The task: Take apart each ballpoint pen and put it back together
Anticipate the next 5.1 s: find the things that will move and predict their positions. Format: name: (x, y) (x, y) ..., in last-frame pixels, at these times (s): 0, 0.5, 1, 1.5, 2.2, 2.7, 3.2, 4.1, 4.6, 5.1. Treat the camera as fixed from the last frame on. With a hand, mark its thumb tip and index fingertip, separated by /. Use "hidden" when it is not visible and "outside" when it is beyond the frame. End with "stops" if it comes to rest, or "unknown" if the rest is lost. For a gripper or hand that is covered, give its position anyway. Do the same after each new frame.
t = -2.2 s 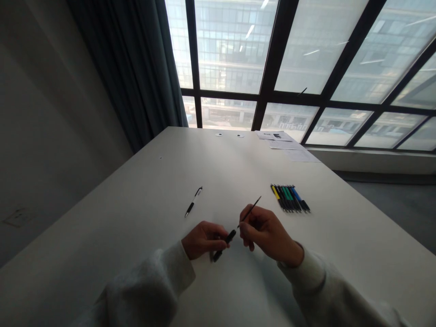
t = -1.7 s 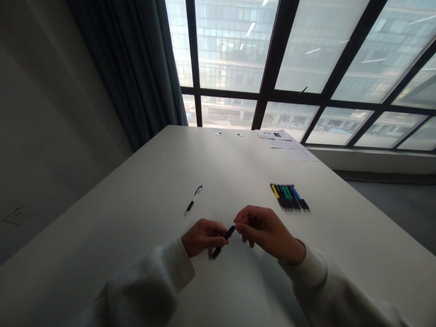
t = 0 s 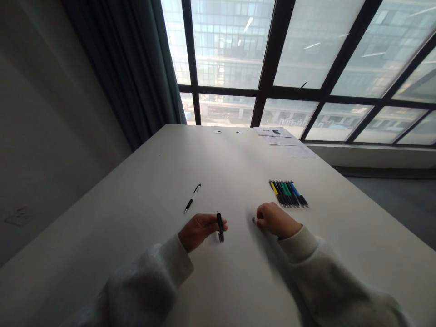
black ballpoint pen: (220, 227) (220, 234) (221, 237) (222, 238) (221, 238) (221, 237) (221, 237) (220, 233) (256, 228) (297, 239)
metal pen tip cone: (253, 220) hidden hidden hidden hidden hidden hidden hidden (287, 177) (329, 177)
left hand: (219, 226)/(224, 224) (220, 232)/(226, 229) (223, 237)/(228, 234) (223, 237)/(228, 235) (223, 236)/(228, 235) (223, 236)/(228, 235) (223, 237)/(228, 235) (221, 229)/(227, 229) (260, 211)/(270, 216) (293, 219)/(306, 226)
right hand: (259, 222)/(258, 223) (246, 222)/(249, 223) (237, 216)/(238, 215) (235, 218)/(236, 217) (233, 220)/(235, 218) (235, 221)/(237, 217) (233, 226)/(232, 226) (245, 214)/(240, 212) (293, 181)/(297, 160) (332, 177)/(331, 151)

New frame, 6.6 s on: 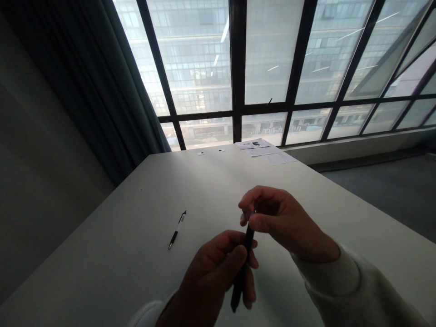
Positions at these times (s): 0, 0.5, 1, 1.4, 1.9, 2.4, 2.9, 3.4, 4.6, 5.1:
black ballpoint pen: (243, 264) (240, 261) (235, 253) (231, 240) (207, 218) (192, 244) (195, 243) (197, 241) (220, 233) (250, 203)
left hand: (244, 247)/(254, 250) (242, 246)/(249, 249) (242, 242)/(240, 244) (240, 247)/(231, 235) (199, 223)/(184, 208) (187, 228)/(180, 207) (192, 225)/(186, 199) (193, 225)/(187, 199) (216, 217)/(205, 207) (216, 218)/(211, 217)
right hand: (249, 227)/(243, 207) (250, 225)/(243, 197) (253, 217)/(245, 190) (239, 216)/(246, 197) (233, 218)/(239, 211) (184, 288)/(192, 279) (183, 289)/(190, 281) (188, 282)/(193, 277) (226, 251)/(230, 252) (255, 215)/(258, 219)

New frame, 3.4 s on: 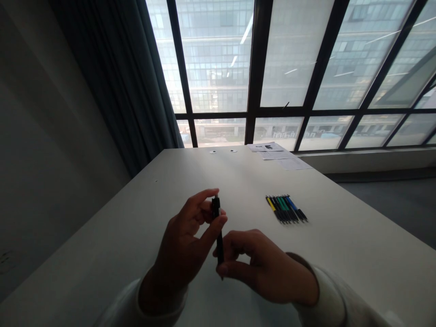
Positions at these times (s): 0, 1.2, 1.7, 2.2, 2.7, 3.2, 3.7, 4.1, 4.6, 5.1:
black ballpoint pen: (219, 236) (232, 232) (262, 207) (268, 206) stops
left hand: (222, 220)/(217, 195) (232, 215)/(221, 205) (231, 217)/(225, 215) (232, 218)/(228, 218) (232, 217)/(228, 219) (232, 218)/(228, 219) (231, 218)/(228, 220) (231, 219)/(229, 220) (215, 223)/(211, 226) (189, 226)/(187, 231)
right hand: (217, 274)/(219, 270) (239, 251)/(242, 252) (268, 218)/(271, 223) (272, 217)/(274, 222) (275, 217)/(277, 223) (276, 219)/(278, 223) (273, 215)/(276, 214) (274, 212)/(275, 214) stops

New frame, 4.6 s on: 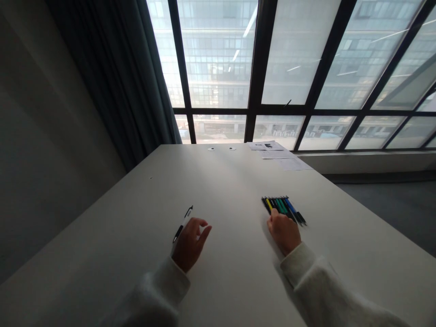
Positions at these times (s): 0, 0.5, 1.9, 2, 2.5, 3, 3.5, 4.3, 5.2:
white pen with black grip: (183, 223) (186, 224) (224, 208) (224, 210) (226, 212) (227, 217) (226, 219) (230, 210) (228, 207)
metal pen tip cone: hidden hidden (167, 214) (167, 217) (172, 217) (175, 223) (174, 225) hidden hidden
left hand: (210, 226)/(206, 229) (183, 229)/(180, 233) (156, 220)/(157, 217) (159, 219)/(161, 217) (161, 217)/(165, 224) (163, 216)/(166, 243) (164, 213)/(150, 252) (177, 214)/(179, 230) (179, 217)/(183, 215)
right hand: (273, 218)/(273, 219) (272, 219)/(272, 220) (275, 216)/(266, 221) (277, 214)/(269, 225) (276, 215)/(281, 241) (278, 213)/(284, 242) (275, 209)/(285, 245) (275, 206)/(281, 233) (273, 206)/(278, 232)

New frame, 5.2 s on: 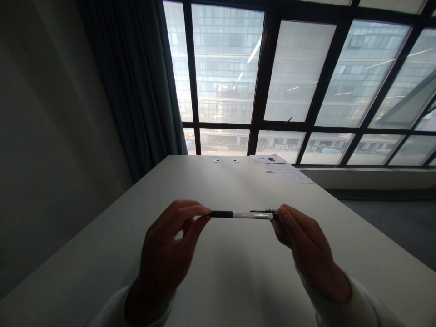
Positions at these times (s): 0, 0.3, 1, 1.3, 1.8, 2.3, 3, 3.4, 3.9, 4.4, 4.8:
white pen with black grip: (239, 214) (240, 214) (236, 213) (231, 214) (219, 228) (221, 247) (238, 240) (236, 235) (236, 236) (235, 236) (232, 239)
metal pen tip cone: hidden (205, 213) (202, 210) (197, 210) (204, 203) (222, 214) (242, 238) (241, 232) stops
left hand: (206, 218)/(208, 217) (209, 218)/(208, 213) (207, 215)/(203, 202) (210, 216)/(209, 207) (208, 213)/(210, 204) (224, 225)/(225, 221) (243, 243)/(245, 237) (237, 241)/(245, 234) (237, 242)/(243, 236) (237, 243)/(245, 238) (237, 243)/(246, 228)
right hand: (280, 212)/(285, 235) (281, 211)/(286, 233) (275, 214)/(274, 230) (269, 219)/(266, 232) (238, 254)/(242, 264) (232, 273)/(233, 282) (243, 235)/(251, 256) (243, 231)/(242, 244) (243, 235)/(244, 233) (243, 237)/(243, 223) (250, 233)/(249, 241)

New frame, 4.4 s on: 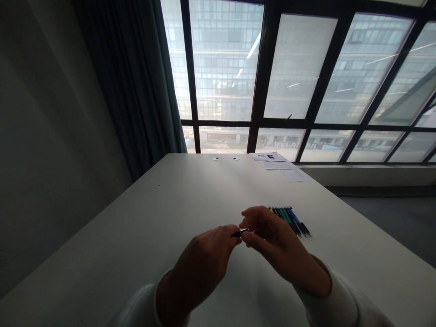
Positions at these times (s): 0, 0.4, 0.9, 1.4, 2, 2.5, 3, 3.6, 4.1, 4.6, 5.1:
white pen with black grip: (235, 235) (232, 238) (225, 245) (235, 248) (225, 266) (219, 259) (217, 254) stops
metal pen tip cone: (244, 231) (244, 229) hidden hidden hidden (262, 274) (262, 274) (262, 274) (262, 274) (258, 302) (263, 273)
small pen spring: hidden hidden hidden hidden hidden (271, 251) (269, 272) hidden hidden hidden hidden
left hand: (237, 242)/(245, 237) (237, 242)/(246, 227) (235, 237)/(235, 240) (244, 245)/(241, 245) (258, 265)/(255, 264) (246, 257)/(245, 264) (243, 252)/(241, 257) stops
right hand: (243, 235)/(243, 221) (250, 232)/(249, 240) (262, 257)/(257, 258) (263, 268)/(256, 256) (262, 263)/(259, 267) (276, 251)/(279, 254) (272, 269)/(270, 274) (275, 278)/(270, 275) (270, 305)/(263, 289) (262, 310)/(260, 316) (283, 291)/(286, 303)

